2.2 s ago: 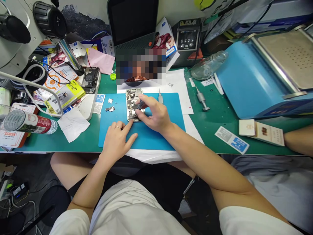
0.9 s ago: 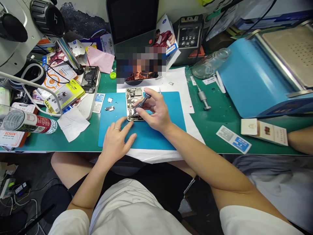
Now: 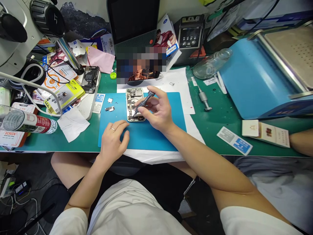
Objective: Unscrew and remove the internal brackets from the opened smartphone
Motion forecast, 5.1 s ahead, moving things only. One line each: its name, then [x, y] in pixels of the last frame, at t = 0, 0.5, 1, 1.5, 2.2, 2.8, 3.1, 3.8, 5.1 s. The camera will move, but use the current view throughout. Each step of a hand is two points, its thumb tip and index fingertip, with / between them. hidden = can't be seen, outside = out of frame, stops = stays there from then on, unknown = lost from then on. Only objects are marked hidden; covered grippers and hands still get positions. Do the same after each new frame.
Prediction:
left hand: [127, 130]/[130, 125] [113, 122]/[115, 124] [111, 130]/[114, 120] [117, 128]/[118, 118] [114, 128]/[116, 118] [138, 134]/[132, 120] stops

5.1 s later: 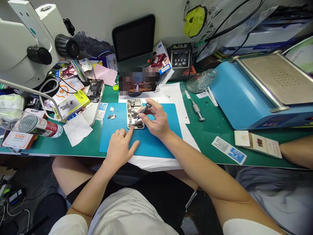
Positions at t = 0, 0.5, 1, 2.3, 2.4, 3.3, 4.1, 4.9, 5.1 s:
dark gray precision screwdriver: [143, 111] [136, 108] [137, 108] [134, 114] [134, 114] [132, 116] stops
right hand: [140, 116]/[145, 99] [132, 113]/[134, 98] [133, 113]/[135, 99] [130, 118]/[129, 106] [130, 118]/[129, 106] [131, 120]/[128, 110] [131, 121]/[128, 111] [131, 119]/[128, 108] [131, 118]/[127, 106]

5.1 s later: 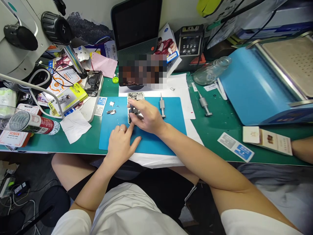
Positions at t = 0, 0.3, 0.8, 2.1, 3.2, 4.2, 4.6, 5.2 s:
dark gray precision screwdriver: [132, 110] [132, 109] [133, 109] [138, 105] stops
left hand: [139, 136]/[132, 123] [139, 136]/[133, 123] [139, 136]/[133, 123] [128, 129]/[126, 121] [111, 123]/[112, 125] [111, 124]/[113, 122] [114, 123]/[113, 122] [111, 121]/[113, 123]
right hand: [132, 113]/[128, 101] [130, 114]/[129, 101] [132, 113]/[129, 101] [133, 111]/[136, 96] [134, 114]/[139, 99] stops

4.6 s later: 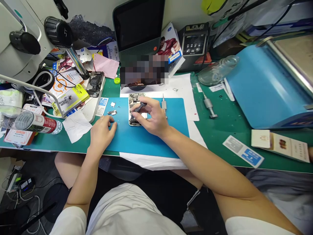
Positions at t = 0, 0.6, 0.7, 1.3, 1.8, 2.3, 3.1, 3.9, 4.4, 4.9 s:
dark gray precision screwdriver: [138, 108] [138, 111] [138, 110] hidden [167, 102] [179, 105] stops
silver precision screwdriver: [164, 105] [164, 105] [164, 105] [164, 105] [164, 105] [164, 105] [167, 97] [132, 124] [134, 129] [144, 124]
left hand: [115, 123]/[113, 123] [112, 122]/[114, 124] [113, 123]/[114, 123] [143, 138]/[143, 132] [145, 140]/[141, 128] [145, 139]/[141, 127] [146, 140]/[142, 129] [130, 134]/[130, 142] [136, 138]/[133, 145] [139, 139]/[139, 142]
right hand: [134, 115]/[137, 101] [134, 115]/[137, 101] [134, 115]/[137, 102] [140, 106]/[146, 87] [154, 100]/[152, 92] [166, 98]/[163, 94] [164, 98]/[157, 100] [140, 118]/[126, 114] [133, 123]/[130, 123] [133, 124]/[131, 117]

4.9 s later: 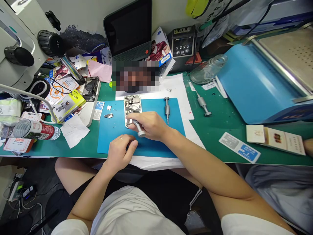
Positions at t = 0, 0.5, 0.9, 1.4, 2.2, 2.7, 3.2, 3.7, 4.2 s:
silver precision screwdriver: [138, 127] [151, 121] [156, 119] [153, 112] [160, 107] [159, 108] stops
left hand: [136, 141]/[136, 144] [139, 142]/[139, 143] [139, 143]/[139, 143] [138, 142]/[138, 140] [139, 142]/[139, 140] [139, 139]/[135, 127] stops
right hand: [128, 127]/[126, 120] [137, 126]/[131, 116] [142, 121]/[136, 110] [140, 120]/[153, 91] [147, 115]/[167, 88] [146, 114]/[166, 96] stops

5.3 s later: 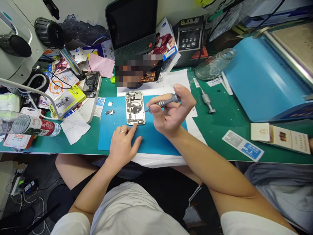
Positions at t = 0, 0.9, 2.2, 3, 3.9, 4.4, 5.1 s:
silver precision screwdriver: [164, 102] [166, 102] [159, 103] [158, 102] [127, 118] [128, 118] [153, 95]
left hand: [140, 136]/[136, 123] [140, 136]/[136, 123] [138, 133]/[133, 120] [133, 134]/[133, 121] [111, 127]/[113, 126] [111, 127]/[112, 126] [128, 112]/[126, 103]
right hand: [150, 110]/[175, 90] [152, 109]/[172, 90] [148, 109]/[159, 92] [149, 107]/[158, 89] [124, 122]/[129, 120] [123, 120]/[126, 119] [147, 97]/[158, 80]

